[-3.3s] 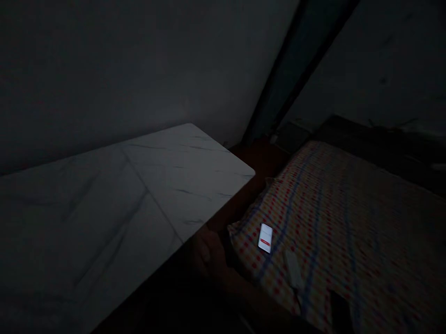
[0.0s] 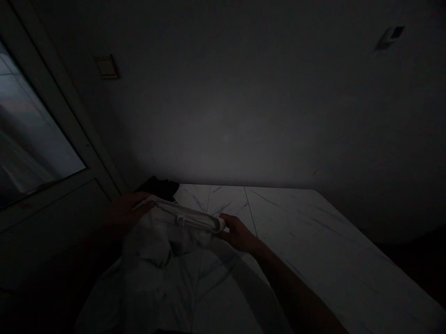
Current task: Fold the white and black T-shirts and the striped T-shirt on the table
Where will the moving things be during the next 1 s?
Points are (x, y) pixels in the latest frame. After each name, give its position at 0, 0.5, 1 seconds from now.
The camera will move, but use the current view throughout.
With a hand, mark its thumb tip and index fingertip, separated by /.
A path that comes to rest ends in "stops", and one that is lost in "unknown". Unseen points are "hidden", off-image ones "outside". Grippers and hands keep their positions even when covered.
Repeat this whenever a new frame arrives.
white T-shirt with black lettering: (164, 260) (184, 272) hidden
right hand: (216, 233)/(216, 224) (243, 197)/(248, 201) unknown

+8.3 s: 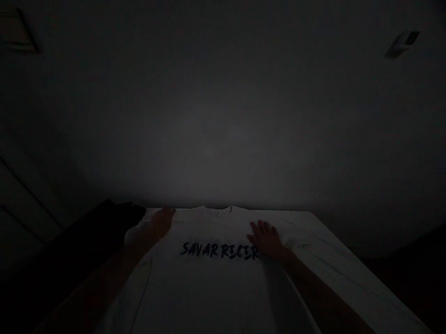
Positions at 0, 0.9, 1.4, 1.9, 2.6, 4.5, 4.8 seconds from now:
white T-shirt with black lettering: (216, 277) (223, 279) (227, 279) (217, 279) (212, 281) (219, 290) (219, 290)

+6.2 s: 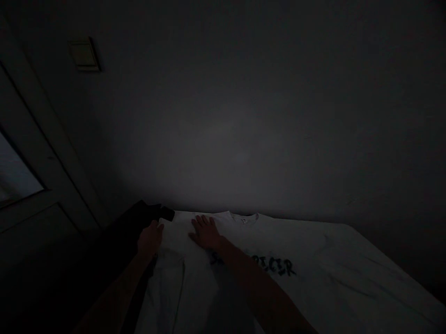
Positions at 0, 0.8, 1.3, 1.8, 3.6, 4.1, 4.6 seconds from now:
white T-shirt with black lettering: (247, 289) (242, 281) (241, 286) (249, 308) stops
left hand: (161, 226)/(159, 230) (215, 230)/(211, 219) (217, 229)/(216, 219) (222, 232)/(219, 220) outside outside outside
right hand: (188, 235)/(191, 221) (227, 210)/(227, 211) (228, 215)/(226, 211) (268, 237)/(268, 227) outside unknown

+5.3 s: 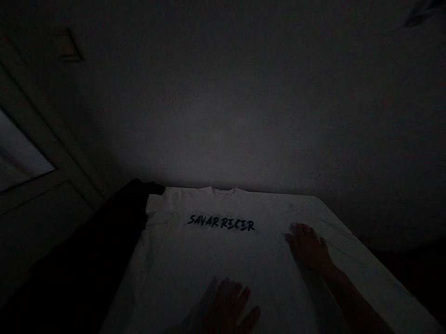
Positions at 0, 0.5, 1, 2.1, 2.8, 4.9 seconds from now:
white T-shirt with black lettering: (220, 259) (220, 259) (216, 249) (213, 227) (206, 231) (229, 258)
left hand: (242, 324)/(255, 310) (192, 293)/(197, 268) (212, 275)/(222, 260) (276, 196)/(276, 196) (300, 211)/(307, 209) (148, 201)/(144, 203)

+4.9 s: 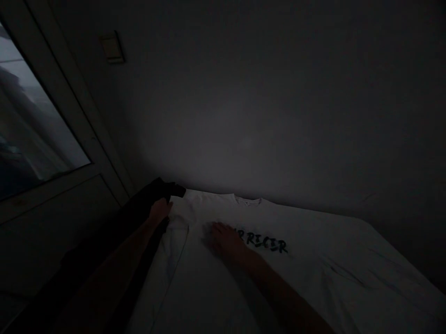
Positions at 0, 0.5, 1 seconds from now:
left hand: (172, 202)/(168, 203) (181, 208)/(181, 197) (179, 207)/(176, 196)
right hand: (211, 241)/(209, 226) (180, 240)/(182, 225) (180, 240)/(179, 229)

